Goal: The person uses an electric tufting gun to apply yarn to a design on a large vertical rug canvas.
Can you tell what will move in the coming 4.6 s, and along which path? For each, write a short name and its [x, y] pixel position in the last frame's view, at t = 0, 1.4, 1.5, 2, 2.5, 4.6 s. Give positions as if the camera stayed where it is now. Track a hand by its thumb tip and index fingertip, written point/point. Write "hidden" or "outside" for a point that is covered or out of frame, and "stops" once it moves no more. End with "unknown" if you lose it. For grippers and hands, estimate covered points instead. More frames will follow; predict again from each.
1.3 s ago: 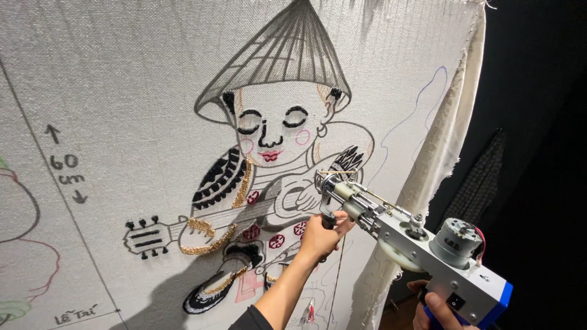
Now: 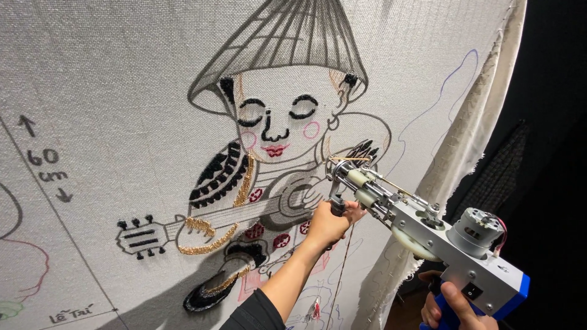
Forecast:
silver and blue electric tufting gun: [433, 241] [428, 239] [429, 239] [428, 236] [405, 225] [381, 227]
left hand: [364, 213]/[358, 212] [364, 212]/[357, 216] [364, 213]/[357, 216] [362, 210]/[358, 212] [351, 201]/[348, 203] [338, 198]/[324, 200]
right hand: [438, 281]/[432, 275] [437, 277]/[430, 275] [437, 277]/[431, 274] [435, 273]/[429, 270] [416, 276]/[430, 245] unknown

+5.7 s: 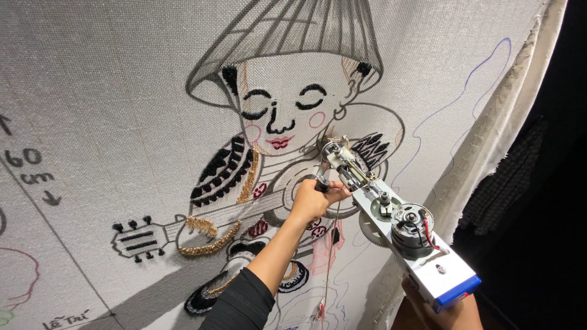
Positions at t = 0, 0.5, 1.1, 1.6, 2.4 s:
silver and blue electric tufting gun: [398, 224] [399, 221] [404, 220] [407, 222] [413, 221]
right hand: [404, 285]/[421, 267] [404, 286]/[413, 265] [394, 277]/[398, 266] [396, 276]/[401, 260] [393, 278]/[393, 266]

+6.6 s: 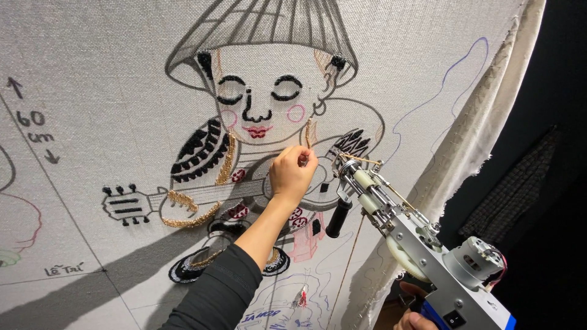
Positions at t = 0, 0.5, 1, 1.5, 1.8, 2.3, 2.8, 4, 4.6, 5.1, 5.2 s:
silver and blue electric tufting gun: hidden hidden [411, 249] [406, 236] [404, 234] [400, 228] [375, 210] [407, 232] [414, 245] [406, 234] [404, 230]
left hand: [312, 152]/[307, 158] [311, 180]/[310, 174] [340, 206]/[339, 202] [337, 203]/[336, 205] [333, 203]/[331, 205] [331, 200]/[327, 202] [322, 183]/[319, 183] [340, 190]/[347, 186] [345, 208]/[344, 210] [340, 205]/[340, 205] [338, 202]/[341, 203]

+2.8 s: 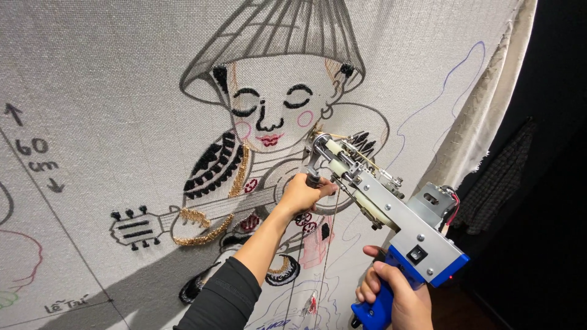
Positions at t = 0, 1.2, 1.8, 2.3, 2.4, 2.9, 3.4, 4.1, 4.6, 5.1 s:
silver and blue electric tufting gun: [396, 212] [432, 232] [438, 243] [430, 234] [427, 230] [401, 209] [405, 201] [447, 239] [427, 236] [415, 223]
left hand: [337, 188]/[332, 188] [361, 195]/[363, 189] [365, 212]/[362, 214] [359, 209]/[356, 209] [358, 207]/[357, 206] [339, 182]/[331, 185] [338, 174]/[329, 181] [370, 202]/[370, 206] [358, 211]/[354, 212] [351, 198]/[348, 200]
right hand: [379, 264]/[367, 249] [420, 292]/[407, 266] [428, 304]/[410, 277] [419, 296]/[401, 271] [417, 291]/[400, 268] [384, 262]/[373, 253] [384, 253]/[377, 248] [433, 301]/[413, 276] [415, 298]/[397, 275] [404, 280]/[386, 257]

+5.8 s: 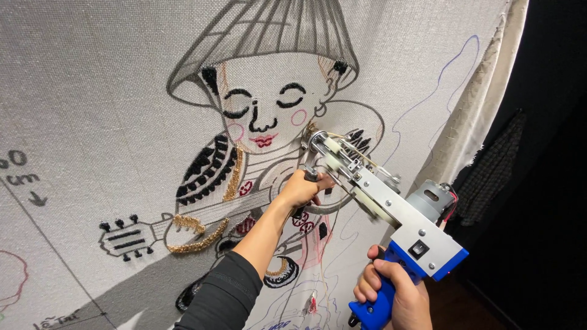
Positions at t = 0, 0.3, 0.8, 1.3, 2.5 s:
silver and blue electric tufting gun: [395, 208] [401, 204] [441, 240] [424, 237] [395, 208]
left hand: [332, 182]/[322, 188] [338, 178]/[330, 182] [363, 202]/[362, 207] [354, 212]/[351, 212] [334, 184]/[332, 188]
right hand: [380, 260]/[371, 252] [385, 258]/[375, 249] [429, 302]/[408, 275] [416, 300]/[396, 275] [381, 260]/[371, 253]

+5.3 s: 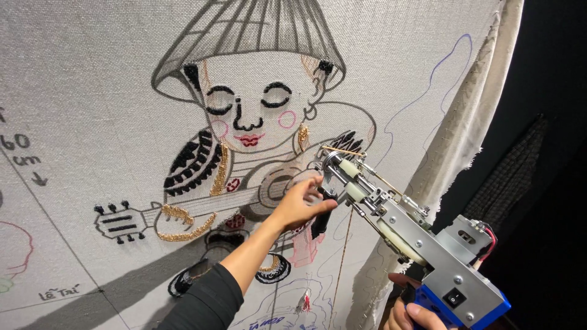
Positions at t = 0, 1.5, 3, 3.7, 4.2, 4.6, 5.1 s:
silver and blue electric tufting gun: [425, 248] [389, 219] [384, 209] [399, 234] [393, 227] [386, 216] [366, 200]
left hand: [332, 204]/[326, 186] [326, 201]/[326, 202] [316, 181]/[321, 169] [331, 204]/[334, 206] [328, 200]/[330, 204] [322, 193]/[325, 198] [308, 180]/[314, 180]
right hand: [416, 304]/[396, 273] [374, 274]/[363, 256] [361, 264]/[352, 244] [380, 294]/[366, 269] [375, 286]/[364, 265] [364, 268]/[354, 251] [343, 249]/[336, 241]

